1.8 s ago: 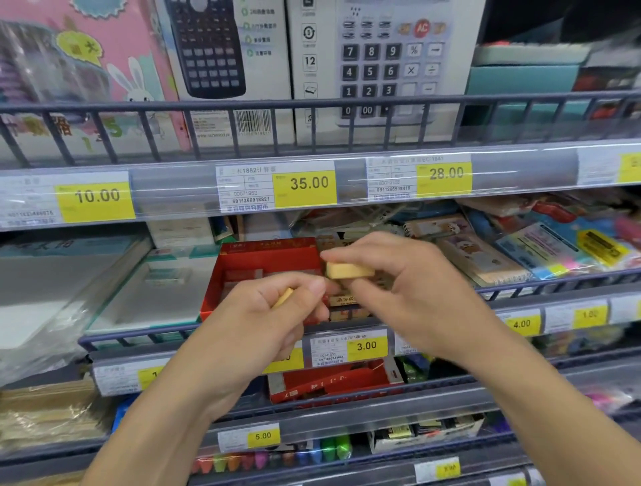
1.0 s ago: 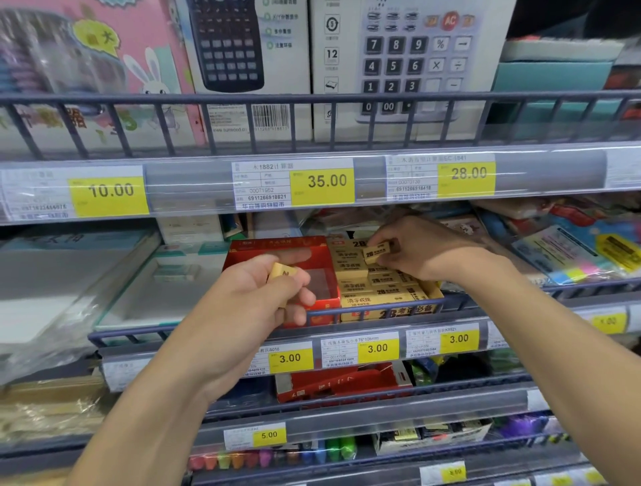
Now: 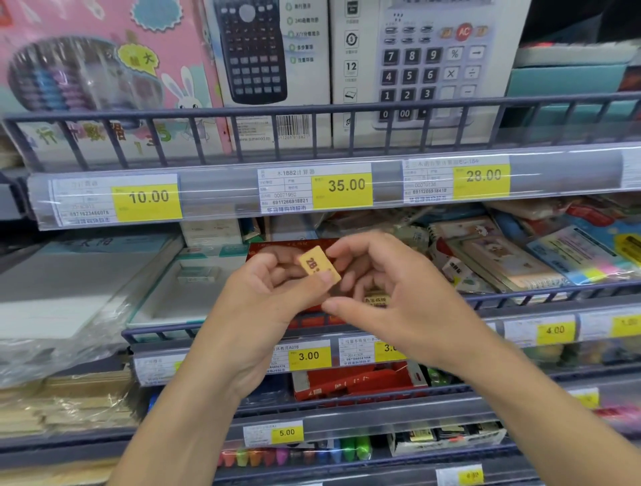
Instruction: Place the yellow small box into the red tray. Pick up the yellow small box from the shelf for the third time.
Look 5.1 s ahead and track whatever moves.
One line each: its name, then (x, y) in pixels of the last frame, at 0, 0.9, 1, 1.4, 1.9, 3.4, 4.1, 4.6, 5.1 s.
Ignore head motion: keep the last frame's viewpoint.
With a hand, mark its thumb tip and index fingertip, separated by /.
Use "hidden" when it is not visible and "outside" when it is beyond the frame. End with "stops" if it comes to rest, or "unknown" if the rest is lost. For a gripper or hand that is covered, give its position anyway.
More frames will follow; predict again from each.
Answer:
small yellow eraser box: (319, 267) (394, 266) (394, 266) (397, 276) hidden hidden hidden hidden hidden
left hand: (328, 281)/(314, 260) (350, 306)/(333, 305) (349, 307)/(333, 307) (337, 304)/(334, 289) outside outside outside outside outside
right hand: (327, 302)/(325, 258) (397, 267)/(388, 258) (393, 266)/(385, 259) (396, 258)/(387, 243) outside outside outside outside outside

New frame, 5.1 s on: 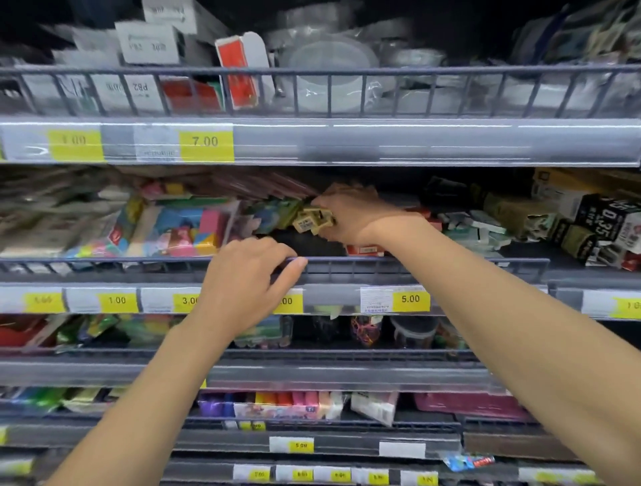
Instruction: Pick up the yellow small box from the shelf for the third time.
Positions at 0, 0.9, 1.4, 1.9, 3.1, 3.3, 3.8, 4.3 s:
bunch of small yellow eraser boxes: (314, 220) (306, 220) (252, 222) (222, 228) (233, 235) (233, 236) (239, 240) (221, 238)
left hand: (301, 255)/(293, 266) (304, 228)/(284, 210) (275, 223)/(265, 221) (250, 223)/(242, 216) (241, 200)/(245, 207) (237, 200)/(245, 211) (251, 213)/(258, 219) (240, 215)/(233, 209)
right hand: (316, 232)/(311, 208) (308, 217)/(306, 203) (301, 198)/(300, 197) (292, 245)/(287, 233) (326, 242)/(317, 225) (318, 234)/(307, 211) (252, 256)/(245, 218) (306, 223)/(304, 215)

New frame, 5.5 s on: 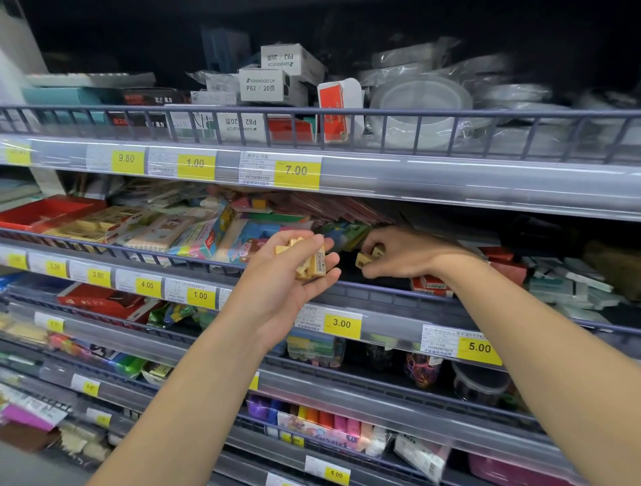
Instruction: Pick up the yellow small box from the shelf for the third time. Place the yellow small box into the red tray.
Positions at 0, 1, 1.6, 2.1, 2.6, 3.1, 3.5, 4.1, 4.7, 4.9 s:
bunch of small yellow eraser boxes: (303, 261) (326, 245) (228, 297) outside outside outside outside outside outside outside
small yellow eraser box: (369, 259) (362, 247) (305, 303) outside outside outside outside outside outside outside
left hand: (322, 239)/(315, 237) (350, 230)/(331, 224) (253, 275)/(236, 277) outside outside outside outside outside outside outside
right hand: (360, 271)/(359, 254) (332, 274)/(333, 216) (303, 307)/(295, 278) outside outside outside outside outside outside outside

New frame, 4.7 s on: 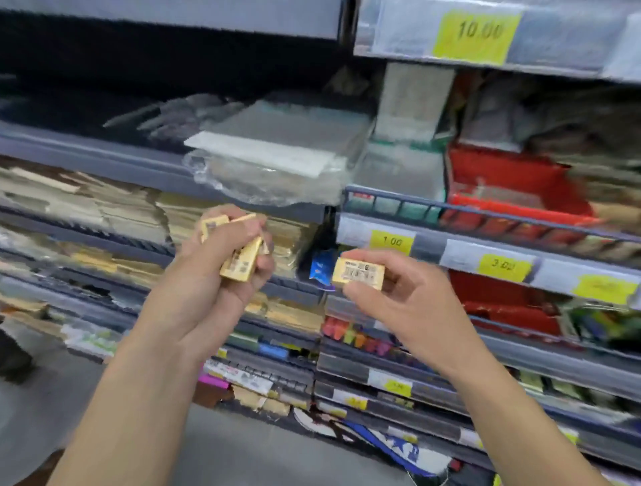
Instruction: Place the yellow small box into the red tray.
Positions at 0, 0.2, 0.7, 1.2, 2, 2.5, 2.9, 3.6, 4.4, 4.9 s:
bunch of small yellow eraser boxes: (233, 246) (325, 193) (495, 176) (557, 159) (546, 154) (559, 159) (553, 152) (560, 149) (575, 150) (586, 159)
small yellow eraser box: (358, 275) (438, 248) (600, 221) outside (601, 210) hidden hidden (602, 218) (602, 218) hidden
small yellow eraser box: hidden hidden hidden hidden hidden hidden (592, 182) outside (634, 213) hidden
small yellow eraser box: hidden hidden hidden hidden hidden hidden hidden (583, 158) (596, 159) (609, 166)
left hand: (261, 228)/(239, 220) (353, 178)/(329, 163) (544, 162)/(512, 148) (606, 144)/(578, 130) (593, 136)/(562, 132) (623, 137)/(572, 132) (629, 119)/(583, 136) (620, 120)/(573, 121) (639, 124)/(588, 126) outside/(600, 137)
right hand: (348, 285)/(343, 262) (420, 266)/(420, 232) (569, 247)/(589, 208) outside (598, 217)/(593, 197) (633, 181)/(627, 166) (578, 204)/(608, 156) outside (640, 213)/(616, 189) outside

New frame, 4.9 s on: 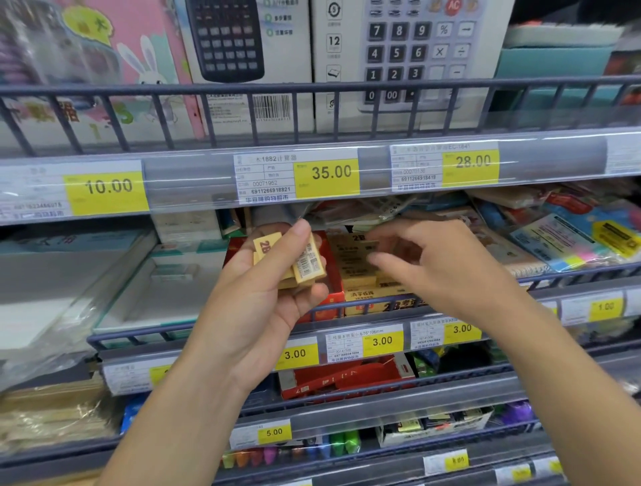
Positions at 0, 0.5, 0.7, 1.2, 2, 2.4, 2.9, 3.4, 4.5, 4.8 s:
bunch of small yellow eraser boxes: (287, 260) (283, 273) (280, 278) (280, 288) (279, 285) (286, 279) (289, 286) (276, 291) (269, 282) (273, 279)
small yellow eraser box: (307, 261) (337, 252) (339, 266) (345, 283) (413, 260) (391, 281) hidden hidden hidden hidden
small yellow eraser box: hidden hidden hidden hidden hidden hidden (325, 282) (336, 277) (413, 256) (401, 287)
left hand: (308, 228)/(305, 230) (314, 242)/(313, 244) (320, 268)/(314, 243) (335, 304)/(313, 266) (322, 287)/(304, 256) (326, 273)/(315, 250) (333, 265)/(325, 251) (327, 289)/(316, 262) (313, 267)/(304, 257) (326, 264)/(308, 255)
right hand: (370, 254)/(364, 234) (340, 276)/(331, 235) (340, 277)/(323, 256) (353, 303)/(349, 274) (411, 264)/(410, 252) (389, 282)/(386, 271) (331, 301)/(314, 249) (336, 307)/(335, 261) (410, 250)/(405, 245) (390, 278)/(391, 276)

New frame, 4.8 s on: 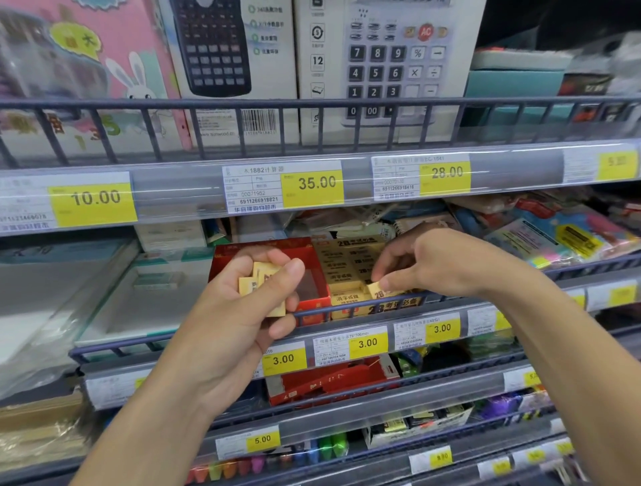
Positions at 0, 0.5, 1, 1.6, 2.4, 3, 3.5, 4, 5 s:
bunch of small yellow eraser boxes: (262, 286) (264, 289) (255, 294) (243, 301) (271, 287) (278, 287) (294, 307) (269, 283) (283, 280)
small yellow eraser box: hidden hidden (280, 293) (287, 287) (386, 249) (393, 254) hidden hidden hidden
small yellow eraser box: hidden hidden hidden hidden hidden hidden (299, 290) (309, 275) (407, 256)
left hand: (313, 270)/(296, 261) (303, 278)/(295, 267) (270, 238)/(304, 259) (273, 270)/(277, 275) (290, 267)/(296, 258) (294, 261)/(301, 258) (284, 237)/(326, 258) (302, 272)/(313, 275) (292, 271)/(299, 266)
right hand: (374, 281)/(374, 280) (372, 282)/(374, 282) (268, 317)/(269, 272) (299, 303)/(291, 271) (380, 244)/(385, 241) (387, 251)/(379, 246) (307, 296)/(297, 272) (329, 267)/(313, 271) (411, 262)/(417, 253)

